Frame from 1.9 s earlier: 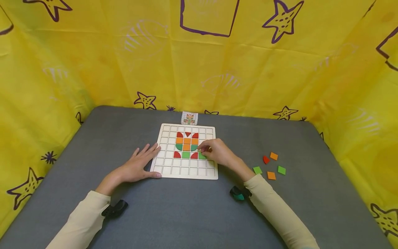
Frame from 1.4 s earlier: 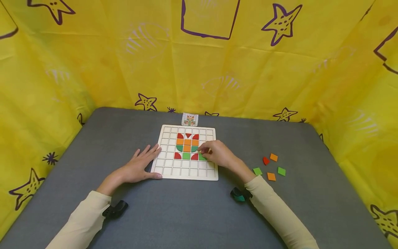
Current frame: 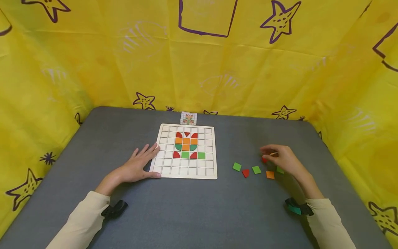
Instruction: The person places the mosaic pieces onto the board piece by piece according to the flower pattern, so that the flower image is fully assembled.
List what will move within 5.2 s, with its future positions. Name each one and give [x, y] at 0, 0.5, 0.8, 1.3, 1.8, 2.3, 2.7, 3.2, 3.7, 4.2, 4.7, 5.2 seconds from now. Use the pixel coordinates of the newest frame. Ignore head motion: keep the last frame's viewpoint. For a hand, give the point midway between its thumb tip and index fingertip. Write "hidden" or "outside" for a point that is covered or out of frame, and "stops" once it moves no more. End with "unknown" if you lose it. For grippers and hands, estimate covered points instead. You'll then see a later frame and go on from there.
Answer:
green square tile: [280, 170] [280, 170] [280, 168] [281, 167] [272, 160] [252, 153] [237, 150] [222, 150] [216, 148] [202, 147] [190, 145] [178, 147]
right hand: [261, 155] [280, 165] [281, 170] [282, 167] [273, 158] [252, 152] [236, 149] [220, 149] [213, 146] [199, 145] [187, 143] [174, 145]

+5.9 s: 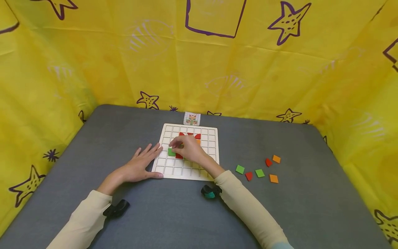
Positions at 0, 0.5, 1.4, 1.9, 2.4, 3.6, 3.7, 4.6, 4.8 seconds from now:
right hand: [168, 149] [167, 151] [167, 153] [172, 148] [183, 149] [228, 158] [230, 160] [238, 169] [238, 168]

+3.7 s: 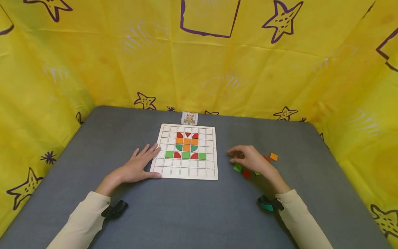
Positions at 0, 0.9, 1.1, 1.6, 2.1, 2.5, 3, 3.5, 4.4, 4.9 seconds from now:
green square tile: [238, 167] [239, 166] [239, 166] [235, 162] [220, 158] [207, 157] [195, 159] [185, 162] stops
right hand: [228, 159] [235, 167] [235, 166] [232, 161] [217, 157] [204, 156] [190, 157] [180, 159] stops

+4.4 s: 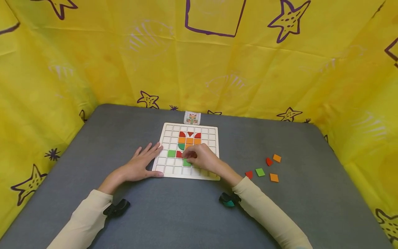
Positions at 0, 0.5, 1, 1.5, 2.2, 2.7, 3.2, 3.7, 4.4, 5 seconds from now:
orange square tile: [277, 158] [277, 158] [277, 158] [277, 158] [277, 158] [277, 158] [277, 157] [277, 158] [266, 153] [246, 154]
right hand: [181, 161] [181, 161] [187, 160] [204, 157] [240, 152] [273, 151] [278, 156] [279, 155] [266, 151] [245, 152]

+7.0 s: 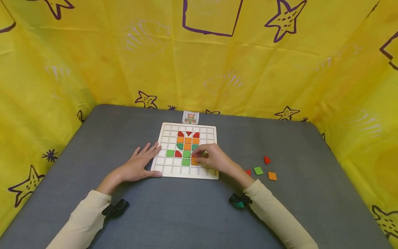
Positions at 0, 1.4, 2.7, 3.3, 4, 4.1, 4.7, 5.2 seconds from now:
orange square tile: [272, 176] [272, 176] [272, 176] [272, 176] [272, 177] [271, 176] [266, 171] [248, 164]
right hand: [191, 160] [206, 159] [258, 165] [271, 174] [270, 173] [270, 173] [264, 168] [246, 161]

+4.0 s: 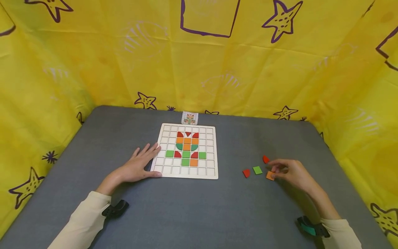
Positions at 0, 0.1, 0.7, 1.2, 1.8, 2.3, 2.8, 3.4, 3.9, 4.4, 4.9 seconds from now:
orange square tile: [271, 176] [270, 175] [265, 170] [247, 164] [230, 158] [216, 158] [206, 156] [190, 159] [181, 158] [176, 162] [176, 162]
right hand: [269, 172] [269, 172] [263, 168] [245, 161] [228, 157] [213, 158] [202, 155] [186, 158] [176, 158] [171, 160] [172, 161]

